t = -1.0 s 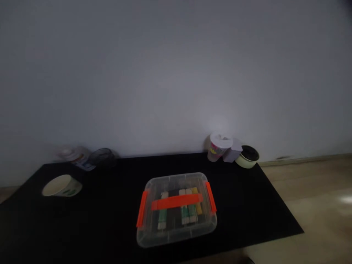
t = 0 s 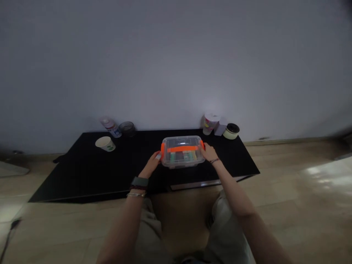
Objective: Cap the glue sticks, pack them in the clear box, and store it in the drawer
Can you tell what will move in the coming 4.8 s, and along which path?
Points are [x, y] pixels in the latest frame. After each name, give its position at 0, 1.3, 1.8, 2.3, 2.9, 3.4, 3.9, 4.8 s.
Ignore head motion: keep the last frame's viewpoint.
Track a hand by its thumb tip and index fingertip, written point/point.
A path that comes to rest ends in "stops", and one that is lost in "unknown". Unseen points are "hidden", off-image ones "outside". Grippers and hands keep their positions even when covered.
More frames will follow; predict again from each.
clear plastic box with orange latches: [183, 153] hidden hidden [169, 148] [169, 146] [159, 145] stops
clear lid with orange handle: [183, 149] [181, 153] [214, 137] [216, 150] stops
green glue stick: [186, 156] [186, 156] [186, 156] [186, 156] [186, 152] [186, 147] [187, 168] [185, 174]
white glue stick cap: [183, 155] [183, 155] [183, 155] [183, 155] [188, 147] [194, 139] [193, 160] [200, 164]
right hand: [200, 146]/[202, 146] [179, 154]/[183, 152] [214, 132]/[217, 139] [205, 143]/[206, 139] [158, 148]/[164, 148] [187, 142]/[191, 136] [188, 159]/[191, 158] [190, 160]/[192, 160]

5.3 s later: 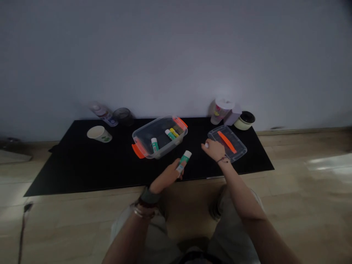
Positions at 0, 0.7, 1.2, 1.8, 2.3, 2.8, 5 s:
green glue stick: [184, 161] [184, 153] [183, 152] stops
green glue stick: [171, 135] [171, 135] [167, 130] [163, 124] [194, 163] [195, 191] hidden
white glue stick cap: [211, 150] [209, 141] stops
white glue stick cap: [167, 132] [167, 132] [163, 125] [157, 115] [202, 153] hidden hidden
left hand: [183, 161]/[183, 165] [182, 157]/[183, 152] [177, 155]/[180, 150] [178, 153]/[179, 148] [197, 161]/[197, 167] [196, 174]/[200, 194] [192, 168]/[192, 161]

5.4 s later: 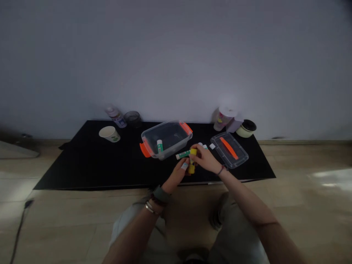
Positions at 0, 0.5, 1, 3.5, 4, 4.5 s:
green glue stick: [161, 149] [161, 149] [161, 149] [189, 135] [203, 172] [203, 183]
yellow glue stick: [192, 164] [204, 174] [200, 182] [203, 155] stops
white glue stick cap: [159, 142] [159, 142] [159, 142] [193, 123] [208, 161] [213, 144]
yellow glue stick cap: [193, 152] [207, 166] hidden hidden [204, 147] [204, 147]
left hand: [190, 158]/[191, 160] [205, 167]/[206, 179] [197, 175]/[201, 190] [181, 157]/[185, 156] [202, 167]/[204, 178] [199, 177]/[200, 182]
right hand: [189, 155]/[191, 149] [204, 160]/[205, 156] unknown

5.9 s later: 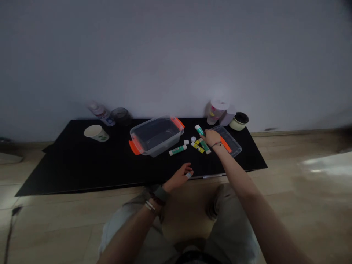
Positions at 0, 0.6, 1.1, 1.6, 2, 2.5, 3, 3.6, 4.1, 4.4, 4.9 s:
green glue stick: [201, 132] [192, 134] stops
yellow glue stick: [199, 147] [199, 147] [199, 147] [199, 147] [199, 147] [199, 147] [199, 147] [193, 153] [188, 153] [181, 152] [181, 155]
left hand: [194, 173]/[192, 165] [193, 171]/[192, 164] [189, 182]/[191, 179] [182, 189]/[180, 200] [154, 129]/[161, 148] [155, 134]/[163, 151] [157, 135]/[164, 151] [182, 154]/[179, 162] [189, 156]/[188, 158] [187, 153]/[185, 154] [187, 156]/[184, 157]
right hand: [200, 136]/[204, 135] [196, 133]/[196, 131] [207, 185]/[205, 184] [233, 233]/[221, 242] [221, 123]/[215, 142] [216, 130]/[211, 147] [214, 130]/[210, 147] [194, 154]/[197, 151] [189, 158]/[190, 157] [191, 151]/[190, 149] [196, 147]/[196, 144]

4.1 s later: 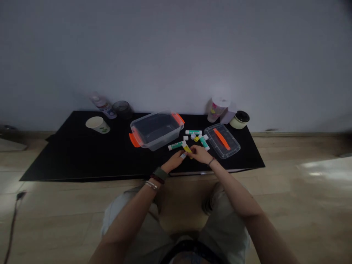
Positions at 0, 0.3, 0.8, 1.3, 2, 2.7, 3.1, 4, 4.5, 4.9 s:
yellow glue stick: [187, 149] [180, 148] [180, 150] [184, 153] [185, 157] [186, 156] [189, 157] [157, 128] [153, 144] [153, 144]
yellow glue stick cap: [196, 139] [196, 139] [195, 143] [189, 145] [189, 152] [188, 152] [191, 153] [154, 121] hidden hidden
left hand: [188, 152]/[187, 154] [186, 148]/[184, 150] [186, 152]/[183, 153] [187, 152]/[184, 154] [188, 154]/[187, 156] [188, 158]/[189, 155] [191, 157]/[191, 160] [158, 131]/[154, 123] [156, 140]/[156, 134] unknown
right hand: [187, 154]/[189, 153] [190, 147]/[189, 146] [195, 144]/[196, 141] [187, 146]/[188, 145] [187, 148]/[190, 151] [188, 147]/[192, 156] [191, 145]/[190, 150] [189, 148]/[190, 142] [189, 149]/[190, 145] [190, 149]/[191, 146]

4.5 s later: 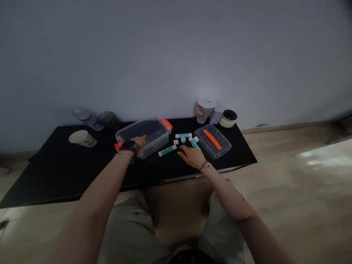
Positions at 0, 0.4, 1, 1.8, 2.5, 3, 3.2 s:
green glue stick: [194, 144] [194, 144] [192, 142] [190, 140] [171, 155] [173, 155] [174, 156]
white glue stick cap: [196, 139] [196, 139] [196, 139] [196, 139] [196, 139] [186, 140] [181, 145]
right hand: [178, 153]/[180, 149] [179, 153]/[181, 150] [189, 146]/[190, 144] [190, 146]/[194, 139] [196, 144]/[194, 137] [187, 139]/[185, 138] [182, 144]/[181, 144]

